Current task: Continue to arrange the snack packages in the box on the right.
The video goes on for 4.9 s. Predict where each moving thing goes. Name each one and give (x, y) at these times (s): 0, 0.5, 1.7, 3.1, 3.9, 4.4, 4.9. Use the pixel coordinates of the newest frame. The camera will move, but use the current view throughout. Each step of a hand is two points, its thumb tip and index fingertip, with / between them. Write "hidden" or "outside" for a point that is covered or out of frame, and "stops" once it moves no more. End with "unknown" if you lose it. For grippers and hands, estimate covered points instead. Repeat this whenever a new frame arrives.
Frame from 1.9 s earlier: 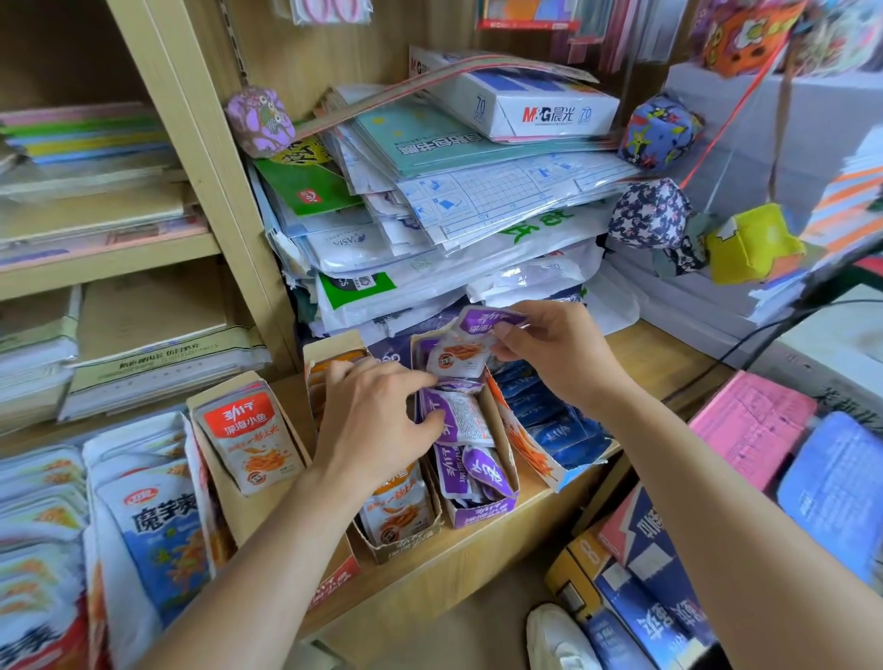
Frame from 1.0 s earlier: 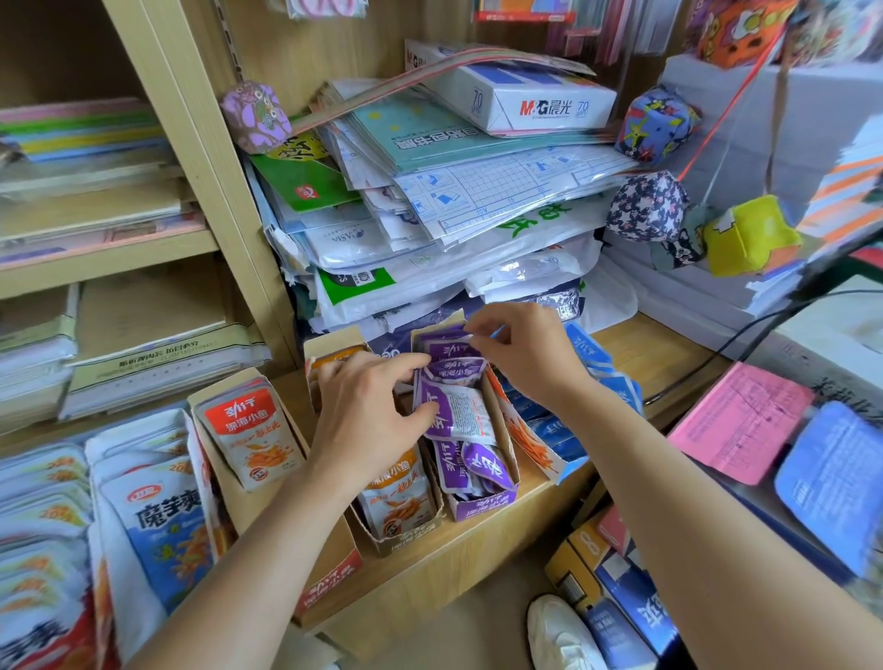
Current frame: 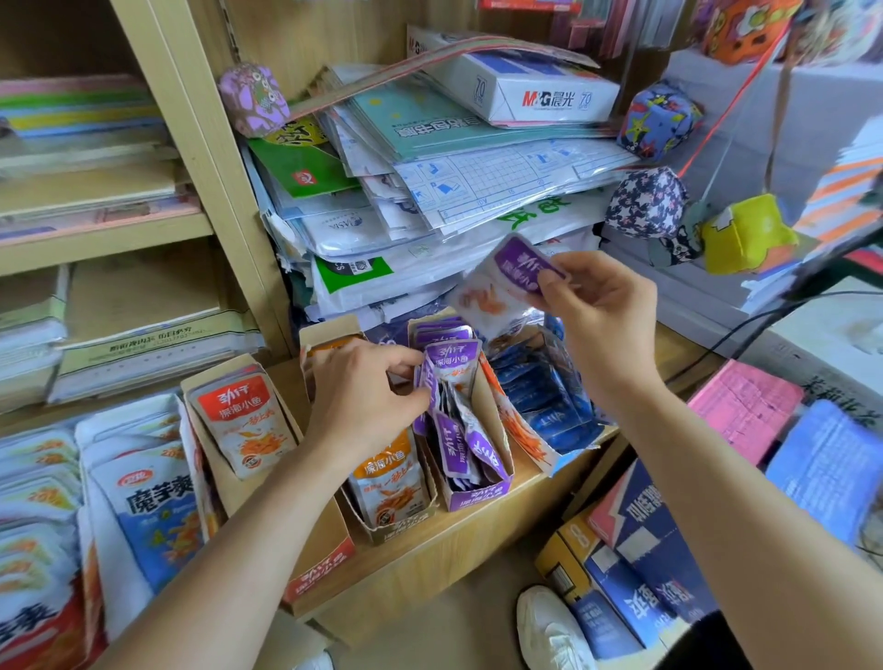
purple snack packet: (502, 285) (469, 309) (426, 363) hidden hidden hidden hidden
purple snack packet: hidden hidden (473, 343) (442, 397) (431, 364) (434, 355) (449, 380)
purple snack packet: hidden hidden hidden hidden (455, 416) (469, 399) (502, 334)
left hand: (436, 377)/(429, 350) (429, 376)/(426, 348) (405, 342)/(407, 331) (433, 361)/(419, 364) (408, 330)/(397, 329) (398, 321)/(401, 331) (425, 359)/(429, 359)
right hand: (546, 276)/(541, 273) (506, 295)/(498, 293) (508, 309)/(507, 312) (484, 333)/(464, 322) (479, 374)/(496, 373) (506, 360)/(502, 363) (534, 307)/(537, 307)

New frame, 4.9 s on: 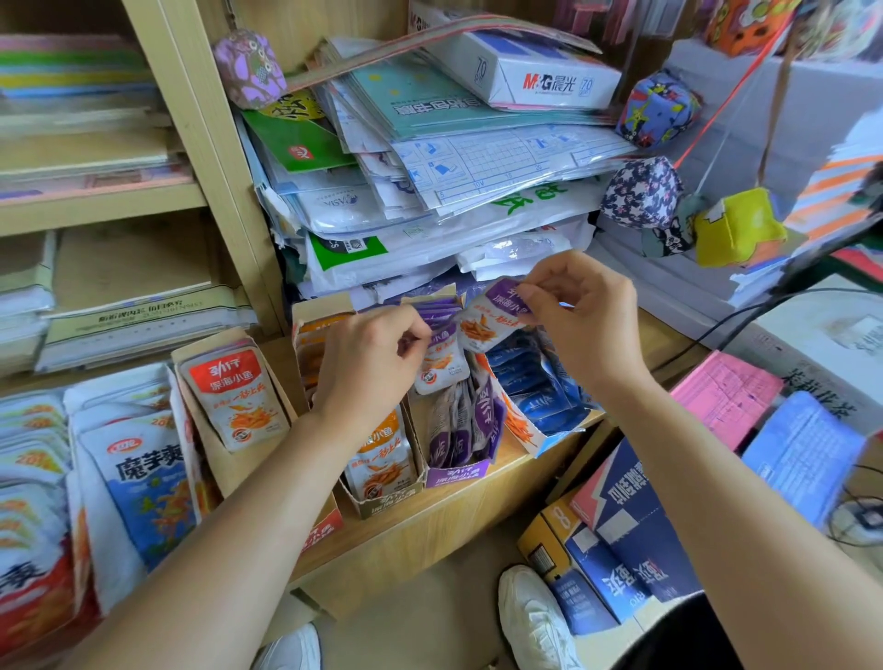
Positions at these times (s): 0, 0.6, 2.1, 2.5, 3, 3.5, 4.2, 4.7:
purple snack packet: (494, 315) (432, 368) hidden hidden hidden hidden hidden hidden
purple snack packet: hidden hidden (486, 419) (471, 421) (459, 412) (443, 408) (434, 393) hidden
purple snack packet: hidden hidden hidden hidden hidden hidden (469, 401) (480, 382)
left hand: (417, 338)/(421, 338) (430, 359)/(438, 330) (440, 364)/(435, 376) (448, 343)/(455, 340) (417, 379)/(429, 378) (426, 383)/(434, 377) (418, 379)/(408, 359) (475, 451)/(440, 436)
right hand: (526, 290)/(530, 289) (462, 342)/(446, 336) (501, 400)/(494, 366) (500, 403)/(490, 368) (486, 389)/(476, 357) (482, 410)/(465, 355) (480, 374)/(480, 367) (502, 344)/(506, 348)

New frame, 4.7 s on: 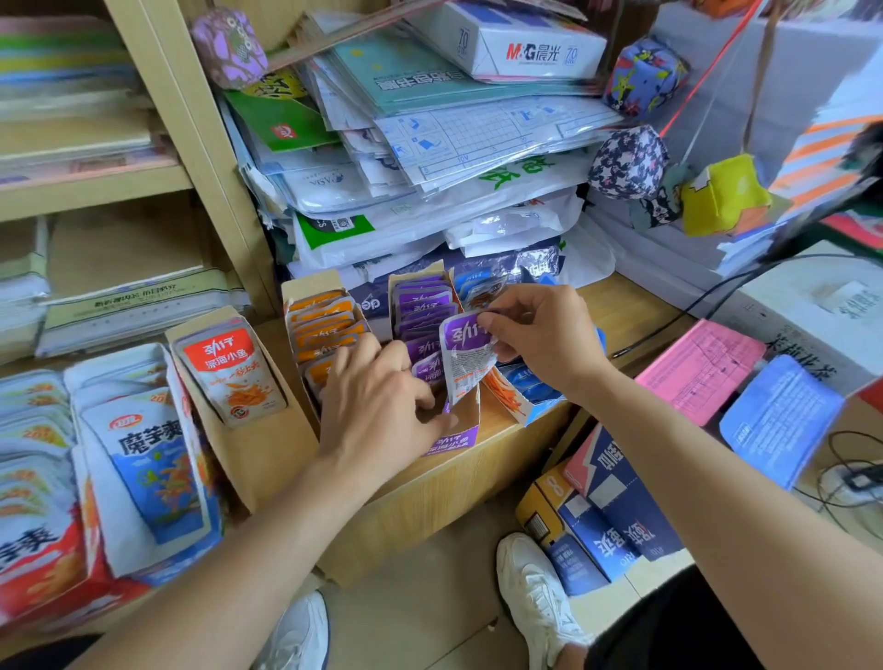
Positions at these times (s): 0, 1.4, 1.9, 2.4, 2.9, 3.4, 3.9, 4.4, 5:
purple snack packet: (466, 352) (421, 379) hidden hidden hidden hidden hidden hidden hidden
purple snack packet: hidden (449, 393) (437, 368) (433, 396) (441, 416) (440, 425) (442, 422) (445, 408) (440, 383)
left hand: (463, 418)/(429, 406) (405, 351)/(421, 344) (422, 357)/(418, 348) (402, 368)/(407, 347) (393, 349)/(417, 350) (392, 358)/(425, 344) (410, 329)/(410, 332) (402, 316)/(425, 331) (421, 317)/(412, 324)
right hand: (487, 315)/(491, 319) (456, 338)/(472, 342) (460, 354)/(459, 301) (458, 367)/(458, 339) (471, 415)/(469, 386) (466, 421)/(462, 382) (471, 430)/(456, 399) (471, 394)/(462, 378) (452, 364)/(463, 314)

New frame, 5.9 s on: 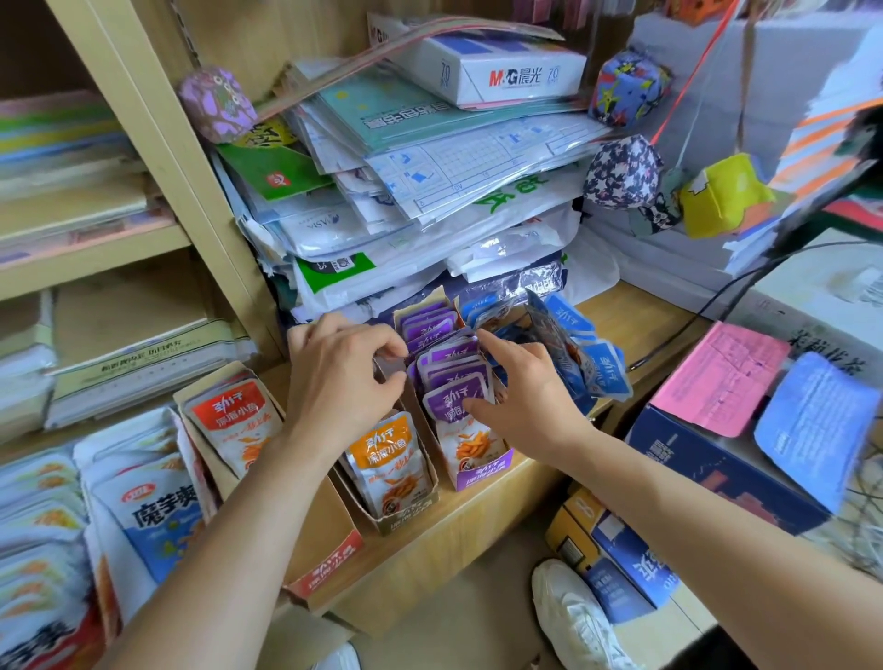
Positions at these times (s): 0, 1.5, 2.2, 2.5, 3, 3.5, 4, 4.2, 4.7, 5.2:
left hand: (411, 366)/(401, 352) (445, 396)/(441, 354) (391, 356)/(393, 347) (383, 342)/(379, 352) (378, 340)/(377, 327) (397, 388)/(402, 363) (422, 444)/(409, 395) (443, 427)/(437, 393) (604, 341)/(539, 303) (537, 307)/(534, 294)
right hand: (468, 392)/(477, 330) (476, 447)/(470, 408) (465, 400)/(448, 357) (457, 385)/(434, 337) (451, 390)/(450, 311) (453, 425)/(446, 335) (471, 426)/(458, 360) (571, 356)/(553, 335) (627, 375)/(624, 341) (575, 364)/(573, 299)

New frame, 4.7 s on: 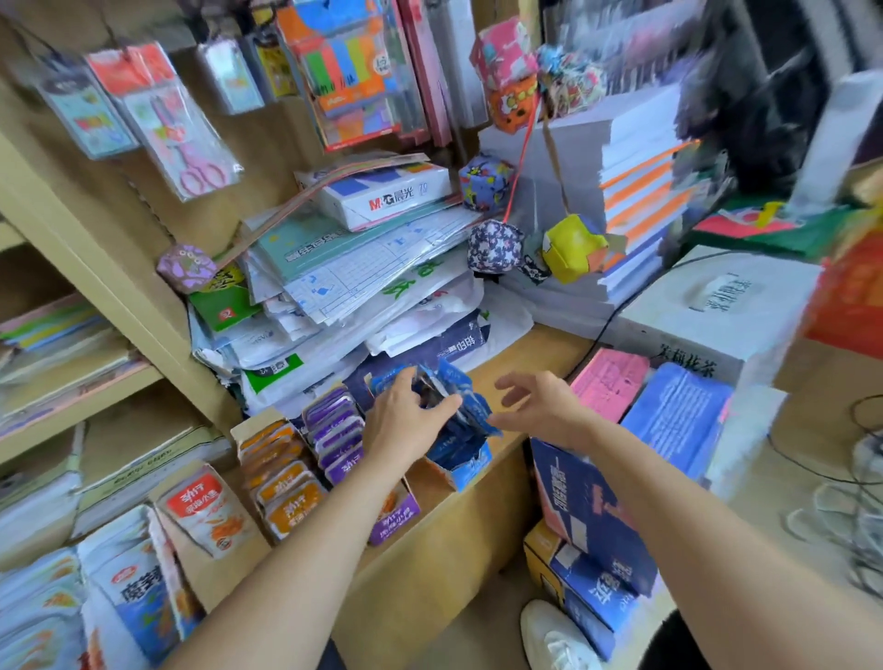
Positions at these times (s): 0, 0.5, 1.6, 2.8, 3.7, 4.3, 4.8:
blue snack packet: (430, 390) (432, 388) (409, 381) (376, 351) (413, 339) (390, 379) hidden
left hand: (460, 392)/(419, 369) (415, 373)/(416, 362) (380, 370)/(380, 367) (363, 366)/(348, 349) (386, 405)/(385, 404) (383, 404)/(382, 404) (329, 376)/(326, 382)
right hand: (489, 416)/(494, 387) (450, 414)/(453, 359) (427, 406)/(425, 386) (405, 349)/(408, 347) (438, 324)/(426, 322) (402, 364)/(390, 358) (396, 353)/(395, 340)

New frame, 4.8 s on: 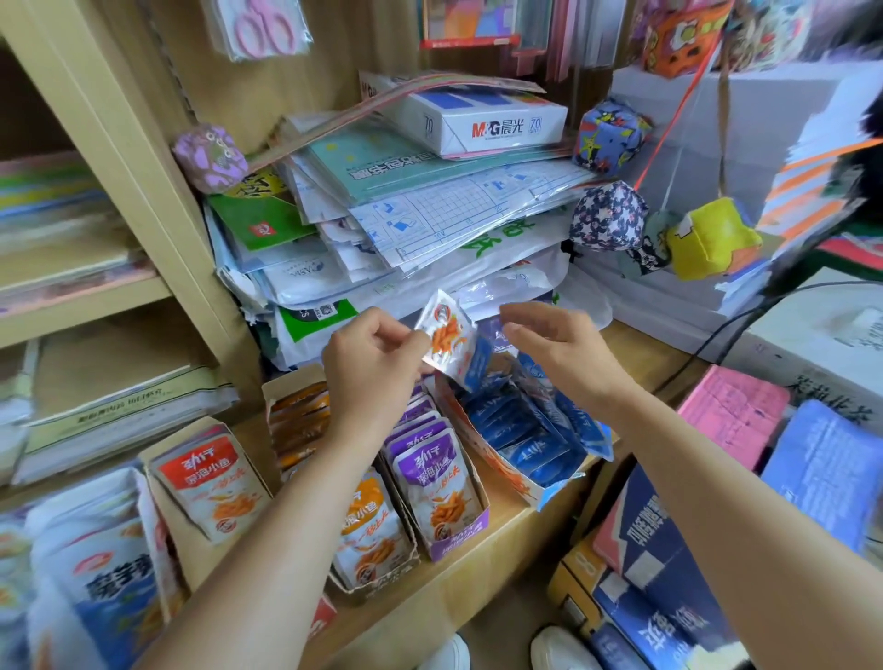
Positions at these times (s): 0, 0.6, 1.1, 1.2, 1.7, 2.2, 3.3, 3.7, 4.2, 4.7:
blue snack packet: (453, 340) (501, 308) (485, 354) (489, 349) (460, 358) hidden hidden hidden hidden hidden
blue snack packet: hidden hidden hidden hidden (544, 391) (549, 317) (466, 352) (474, 354) hidden hidden
blue snack packet: hidden hidden hidden hidden hidden hidden (539, 372) (539, 364) (559, 361) (506, 362)
left hand: (420, 339)/(417, 347) (438, 347)/(438, 332) (475, 340)/(478, 315) (490, 359)/(489, 330) (463, 361)/(473, 355) (527, 372)/(511, 343) (452, 325)/(452, 325) (476, 357)/(475, 354) (488, 392)/(477, 351) (464, 369)/(468, 355)
right hand: (506, 326)/(497, 308) (538, 306)/(534, 288) (501, 349)/(482, 342) (495, 354)/(477, 332) (537, 365)/(554, 383) (575, 308)/(570, 314) (534, 428)/(546, 411) (567, 345)/(567, 355) (594, 327)/(590, 321) (560, 336)/(563, 309)

